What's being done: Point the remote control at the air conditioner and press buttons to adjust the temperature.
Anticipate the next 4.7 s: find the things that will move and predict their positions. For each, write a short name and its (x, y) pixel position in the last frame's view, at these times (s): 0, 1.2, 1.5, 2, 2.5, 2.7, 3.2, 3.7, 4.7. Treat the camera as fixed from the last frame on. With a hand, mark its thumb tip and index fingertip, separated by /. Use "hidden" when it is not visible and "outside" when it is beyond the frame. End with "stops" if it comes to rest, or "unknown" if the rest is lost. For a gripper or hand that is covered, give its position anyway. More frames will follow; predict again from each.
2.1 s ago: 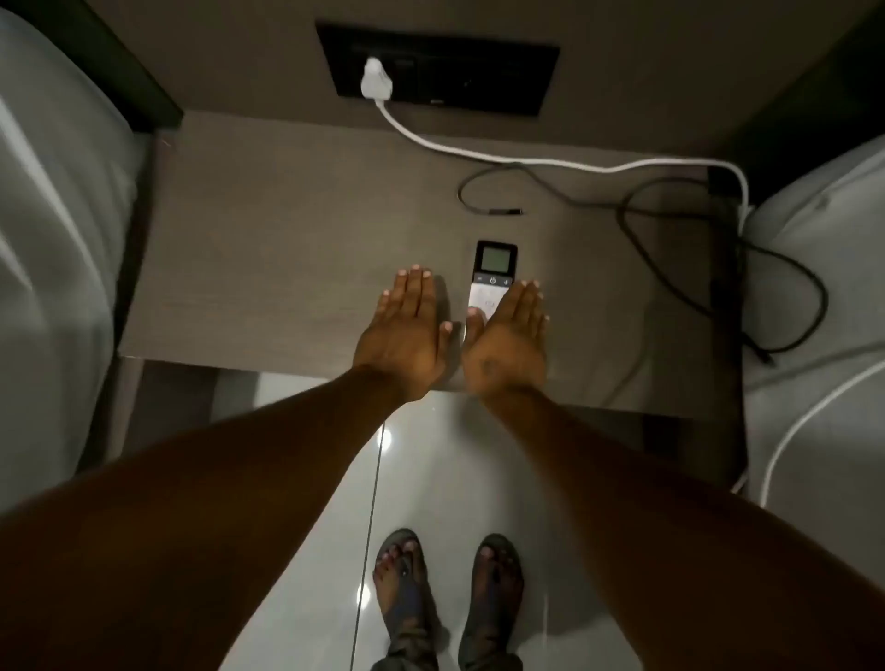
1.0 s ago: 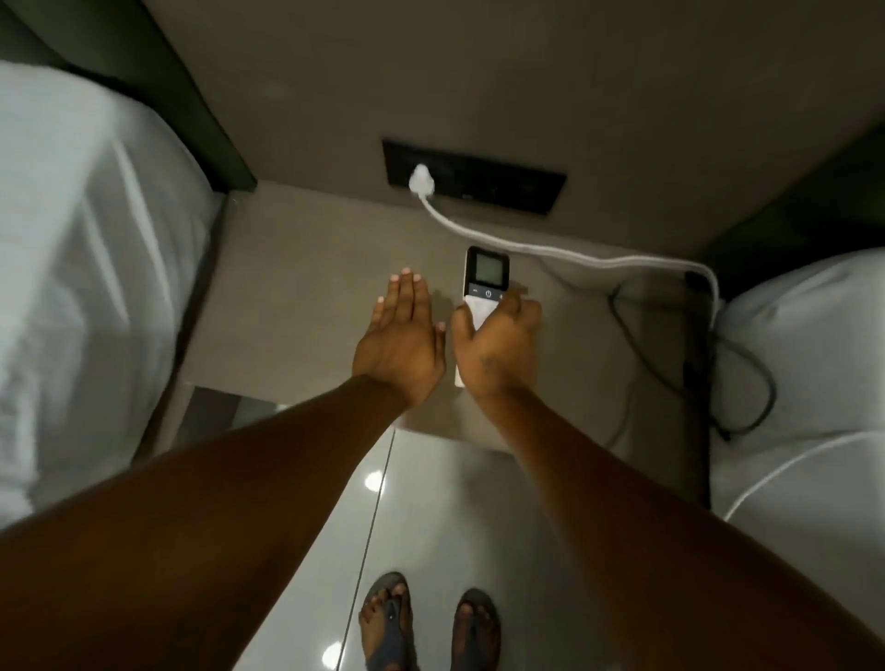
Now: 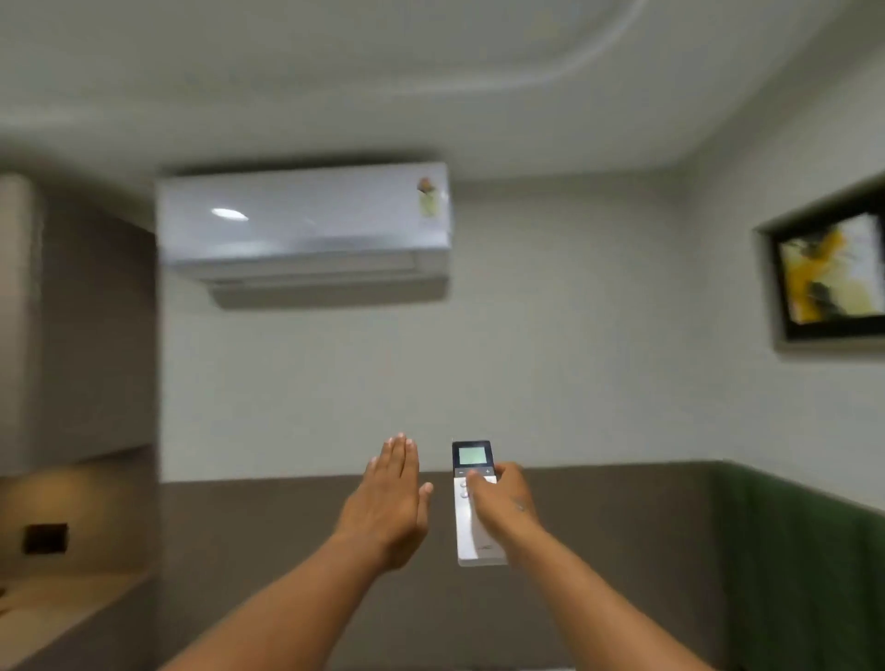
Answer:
white air conditioner remote with black top: (477, 501) (325, 360) (322, 357) (334, 360) (338, 373) (336, 374) (335, 373) (334, 371) (328, 368)
left hand: (416, 471)/(398, 427) (259, 353)/(239, 311) (251, 348)/(233, 304) (265, 358)/(246, 314) (270, 367)/(253, 322) (269, 370)/(252, 325) (267, 369)/(250, 324) (265, 363)/(248, 319) (259, 364)/(243, 320)
right hand: (466, 468)/(475, 469) (326, 338)/(325, 343) (321, 342)/(317, 344) (334, 347)/(329, 347) (334, 358)/(332, 355) (328, 352)/(331, 347) (326, 350)/(329, 345) (328, 345)/(331, 336) (321, 348)/(323, 334)

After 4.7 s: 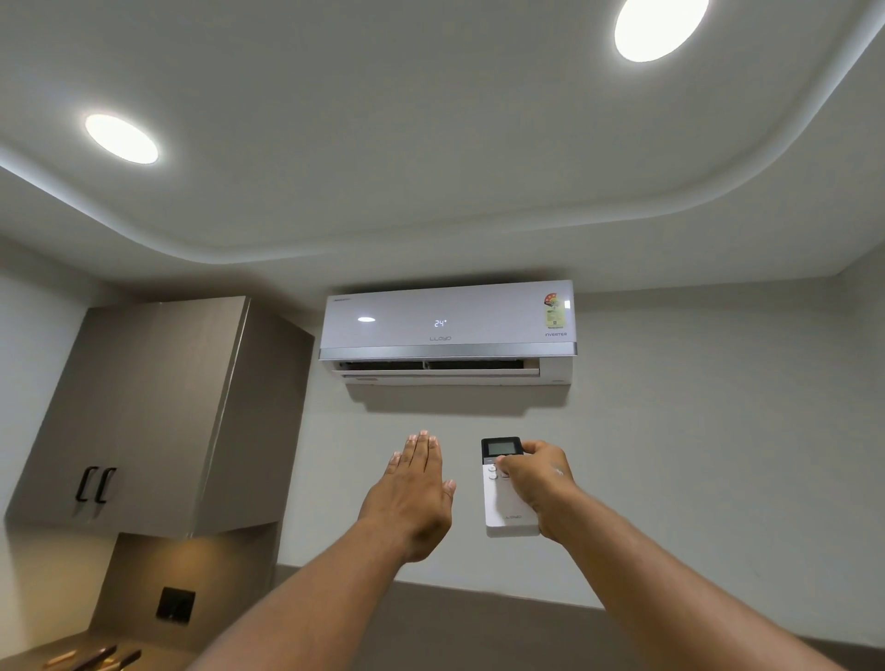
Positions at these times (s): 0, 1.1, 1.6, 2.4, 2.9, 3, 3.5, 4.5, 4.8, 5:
white air conditioner remote with black top: (506, 486) (499, 475) (494, 476) (489, 480) (489, 479) (488, 478) (490, 481) outside hidden hidden
left hand: (449, 476)/(433, 432) (453, 470)/(437, 426) (447, 470)/(433, 426) (441, 470)/(427, 426) (440, 471)/(426, 427) (439, 471)/(425, 427) (439, 472)/(425, 428) outside unknown
right hand: (502, 465)/(505, 452) (501, 455)/(494, 447) (496, 456)/(488, 446) (492, 461)/(482, 449) (491, 460)/(483, 450) (491, 460)/(484, 449) (494, 461)/(489, 449) outside unknown

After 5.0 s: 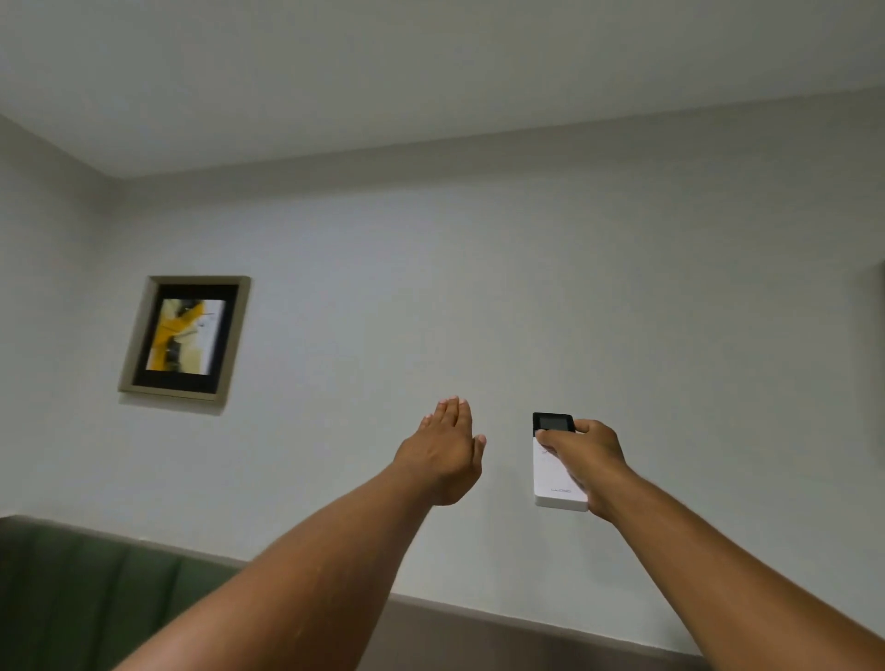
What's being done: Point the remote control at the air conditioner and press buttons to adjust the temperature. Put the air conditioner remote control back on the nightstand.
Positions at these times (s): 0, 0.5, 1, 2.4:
white air conditioner remote with black top: (557, 461) (650, 480) (609, 611) outside
left hand: (481, 433)/(462, 397) (573, 458)/(552, 422) (548, 576)/(531, 535) outside
right hand: (540, 437)/(553, 428) (604, 458)/(649, 446) (574, 589)/(615, 567) outside

